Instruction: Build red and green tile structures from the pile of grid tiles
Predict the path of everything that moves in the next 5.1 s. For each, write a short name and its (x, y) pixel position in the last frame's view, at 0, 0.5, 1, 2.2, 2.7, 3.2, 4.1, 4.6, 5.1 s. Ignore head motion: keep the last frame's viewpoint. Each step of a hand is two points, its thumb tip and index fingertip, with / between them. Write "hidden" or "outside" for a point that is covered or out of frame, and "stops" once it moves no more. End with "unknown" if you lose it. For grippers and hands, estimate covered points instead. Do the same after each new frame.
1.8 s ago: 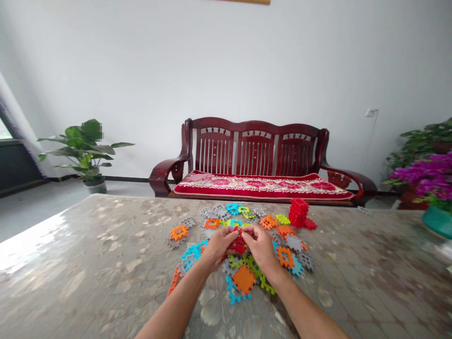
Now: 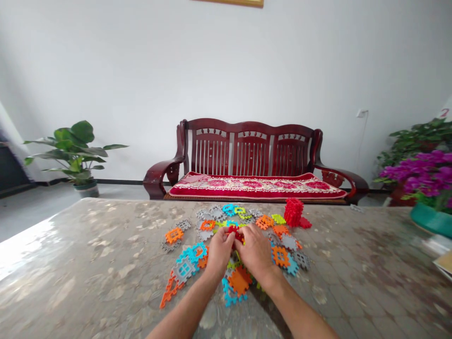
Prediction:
small red grid tile piece: (235, 234) (241, 233) (311, 211) (305, 220) stops
left hand: (237, 232)/(236, 233) (235, 225)/(239, 229) (187, 219)/(187, 213) unknown
right hand: (237, 237)/(238, 237) (245, 233)/(245, 233) (310, 212)/(310, 212) (310, 221)/(307, 222) (308, 222)/(305, 222) (309, 225)/(306, 225) (277, 235)/(272, 231) (286, 237)/(278, 235) (283, 238)/(278, 237)

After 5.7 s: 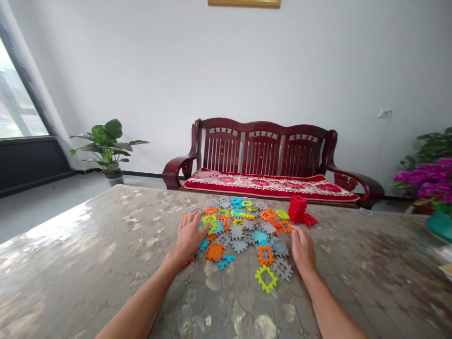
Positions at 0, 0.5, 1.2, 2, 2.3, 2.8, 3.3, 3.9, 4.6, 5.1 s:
solid lime green tile: hidden hidden hidden hidden hidden hidden hidden (247, 218) (245, 216) (255, 210)
left hand: (206, 223)/(203, 213) (193, 221)/(191, 216) (189, 216)/(189, 214) (191, 219)/(189, 214) (191, 220)/(189, 214) (192, 220)/(189, 215) (191, 221)/(190, 215) stops
right hand: (294, 230)/(289, 227) (286, 231)/(280, 227) (288, 228)/(282, 230) (285, 228)/(281, 232) (286, 228)/(281, 232) (285, 231)/(280, 233) (285, 230)/(280, 227) (267, 212)/(268, 208) (247, 218)/(245, 213) (260, 207)/(257, 210)

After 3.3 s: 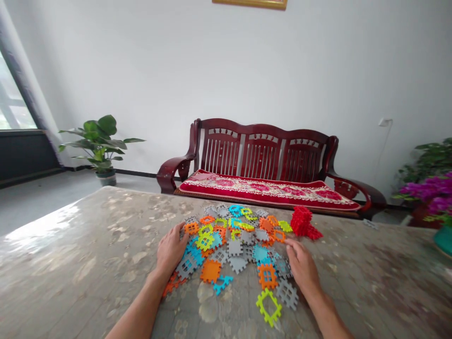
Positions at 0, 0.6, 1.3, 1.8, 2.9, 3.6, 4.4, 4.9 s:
solid lime green tile: hidden (246, 228) (244, 227) (256, 221) (304, 248) (305, 242) (303, 243) (308, 245)
right hand: (289, 245)/(283, 241) (269, 222)/(270, 217) (248, 229)/(246, 224) (263, 218)/(258, 221) (300, 250)/(306, 239) (305, 247)/(309, 241) (303, 246)/(299, 236) (286, 246)/(276, 239)

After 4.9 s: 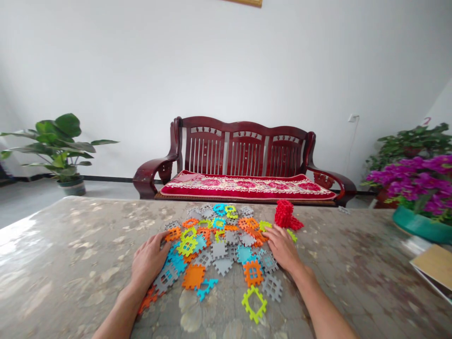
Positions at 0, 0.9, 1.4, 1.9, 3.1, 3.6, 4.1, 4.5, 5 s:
solid lime green tile: (266, 226) (289, 234) stops
lime green window tile: (232, 215) (232, 215) (232, 215) (232, 215) (232, 215) (232, 215) (231, 215) (232, 215) (257, 239)
right hand: (271, 240)/(261, 234) (301, 235)/(302, 232) (290, 238)/(298, 228) (285, 237)/(294, 225) (253, 228)/(249, 226) (235, 220)/(233, 218) (236, 216)/(234, 216) (237, 216)/(235, 217) (266, 240)/(261, 237)

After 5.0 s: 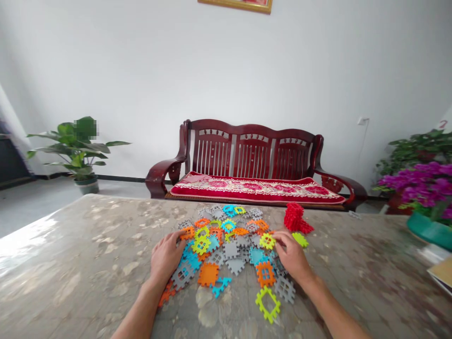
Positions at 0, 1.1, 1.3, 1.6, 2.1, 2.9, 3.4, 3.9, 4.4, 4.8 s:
lime green window tile: (267, 241) (298, 237) stops
lime green frame tile: (239, 210) (239, 210) (239, 210) (239, 210) (239, 210) (239, 210) (239, 210) (239, 210) (238, 212) (251, 213)
right hand: (277, 242)/(271, 239) (298, 242)/(301, 234) (302, 242)/(305, 236) (299, 242)/(306, 234) (298, 243)/(304, 230) (298, 242)/(304, 232) (295, 239)/(294, 231) (255, 219)/(251, 216) (242, 215)/(239, 215) (255, 219)/(251, 216)

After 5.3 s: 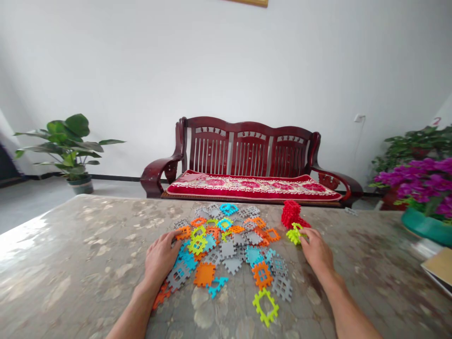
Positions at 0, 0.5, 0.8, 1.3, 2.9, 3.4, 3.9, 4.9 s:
left hand: (178, 239)/(181, 232) (178, 239)/(181, 232) (178, 239)/(181, 232) (178, 240)/(181, 232) (178, 235)/(180, 230) (178, 235)/(180, 231) (178, 236)/(180, 231) (195, 239)/(190, 228)
right hand: (303, 237)/(299, 232) (301, 242)/(301, 230) (297, 240)/(303, 229) (274, 225)/(273, 219) unknown

